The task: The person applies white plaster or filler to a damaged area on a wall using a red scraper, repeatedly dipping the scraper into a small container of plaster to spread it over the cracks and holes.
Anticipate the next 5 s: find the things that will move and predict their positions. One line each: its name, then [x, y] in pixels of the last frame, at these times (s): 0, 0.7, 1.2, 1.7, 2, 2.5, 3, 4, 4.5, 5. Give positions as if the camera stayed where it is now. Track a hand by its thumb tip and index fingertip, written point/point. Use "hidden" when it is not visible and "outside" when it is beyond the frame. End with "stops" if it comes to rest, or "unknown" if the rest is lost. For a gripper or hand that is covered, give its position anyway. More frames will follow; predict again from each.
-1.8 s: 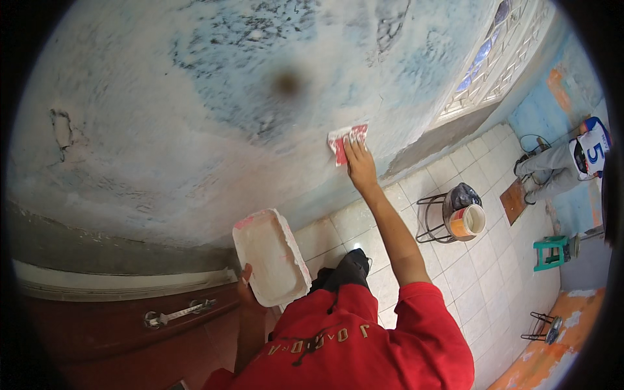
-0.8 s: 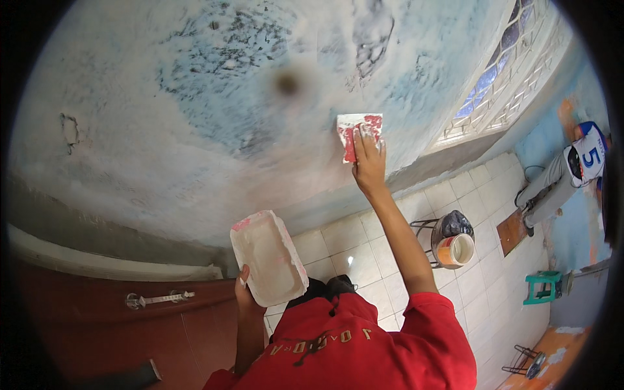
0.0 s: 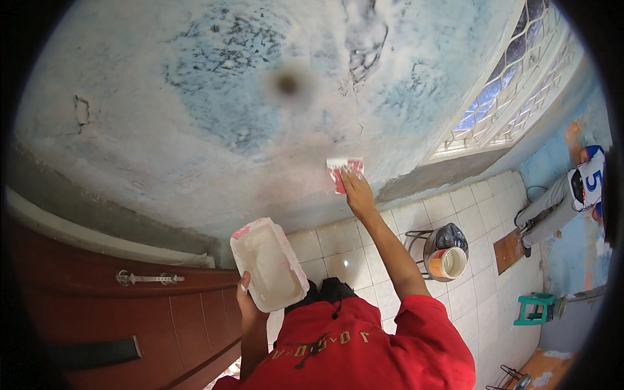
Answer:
red plastic scraper: [344, 172] [352, 172] [336, 182] [314, 173] [283, 165] [291, 204] [233, 258] [307, 257] [362, 238] [444, 153]
pink rectangular plaster container: [264, 259] [261, 264] [253, 271] [232, 279] [216, 288] [214, 264] [219, 252] [308, 252] [325, 254] [331, 248]
right hand: [350, 185]/[345, 168] [358, 187]/[352, 167] [342, 193]/[335, 175] [319, 186]/[309, 170] [293, 186]/[280, 167] [294, 207]/[295, 199] [238, 265]/[243, 257] [310, 259]/[315, 252] [371, 236]/[369, 230] [452, 163]/[451, 155]

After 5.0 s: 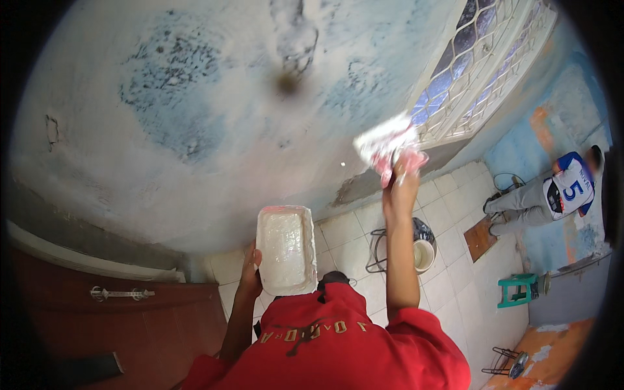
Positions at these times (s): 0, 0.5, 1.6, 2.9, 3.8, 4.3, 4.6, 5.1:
red plastic scraper: [391, 147] [374, 65] [358, 61] [321, 74] [350, 88] [321, 130] [332, 19] [316, 94]
pink rectangular plaster container: [287, 250] [325, 236] [310, 253] [297, 265] [298, 265] [297, 275] [287, 280] [285, 276]
left hand: [255, 249]/[267, 237] [297, 245]/[305, 231] [284, 267]/[288, 249] [270, 280]/[276, 260] [270, 278]/[278, 259] [268, 290]/[276, 270] [260, 296]/[269, 275] [256, 289]/[268, 270]
right hand: [400, 157]/[399, 149] [377, 86]/[374, 64] [362, 82]/[357, 60] [328, 95]/[318, 72] [362, 108]/[353, 89] [325, 144]/[318, 127] [343, 53]/[333, 29] [335, 110]/[321, 95]

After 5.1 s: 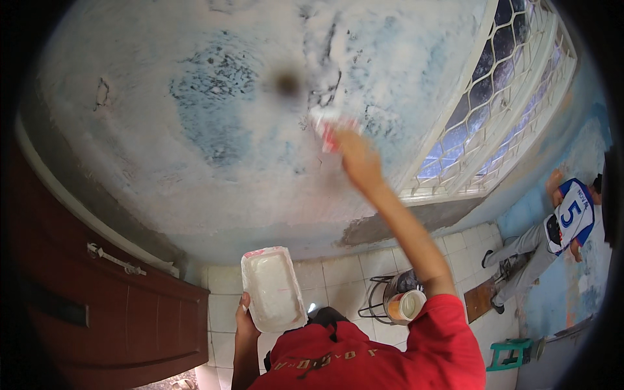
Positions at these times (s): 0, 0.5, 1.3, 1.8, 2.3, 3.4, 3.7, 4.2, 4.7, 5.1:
red plastic scraper: [334, 129] [341, 169] [394, 91] [362, 211] [389, 254] [379, 271] [401, 257] [404, 263] [400, 264] [391, 273]
pink rectangular plaster container: [273, 290] [275, 289] [275, 290] [299, 286] [349, 281] [363, 307] [354, 305] [363, 301] [362, 292] [357, 288]
left hand: [243, 292]/[259, 281] [245, 292]/[257, 282] [248, 298]/[259, 284] [273, 293]/[280, 281] [327, 290]/[320, 273] [343, 317]/[332, 298] [343, 310]/[319, 286] [363, 302]/[339, 272] [364, 290]/[338, 263] [356, 284]/[333, 262]
right hand: [349, 146]/[338, 131] [342, 185]/[335, 166] [392, 114]/[391, 91] [363, 211]/[361, 201] [402, 250]/[397, 242] [372, 275]/[370, 265] [413, 250]/[414, 236] [413, 256]/[414, 241] [406, 255]/[405, 243] [395, 263]/[392, 255]

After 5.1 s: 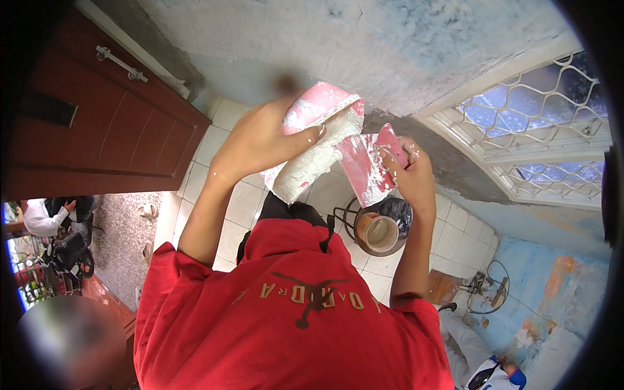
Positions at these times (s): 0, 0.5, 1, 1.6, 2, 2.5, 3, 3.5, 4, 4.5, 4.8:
red plastic scraper: [372, 164] [326, 182] [347, 143] hidden [504, 31] [477, 37] outside hidden [452, 20] [406, 30] outside
pink rectangular plaster container: [314, 141] [307, 130] [290, 111] [290, 91] [294, 91] [306, 94] [309, 101] [299, 98] [288, 91] stops
left hand: [313, 133]/[306, 97] [309, 115]/[297, 93] [284, 93]/[281, 83] [275, 71]/[282, 66] [279, 72]/[286, 67] [291, 73]/[302, 72] [294, 80]/[304, 78] [283, 81]/[294, 77] [272, 76]/[282, 72] stops
right hand: [383, 154]/[386, 146] [337, 173]/[338, 162] [357, 138]/[355, 129] [555, 51]/[565, 45] [506, 57]/[515, 35] [479, 59]/[487, 40] [486, 15]/outside unknown

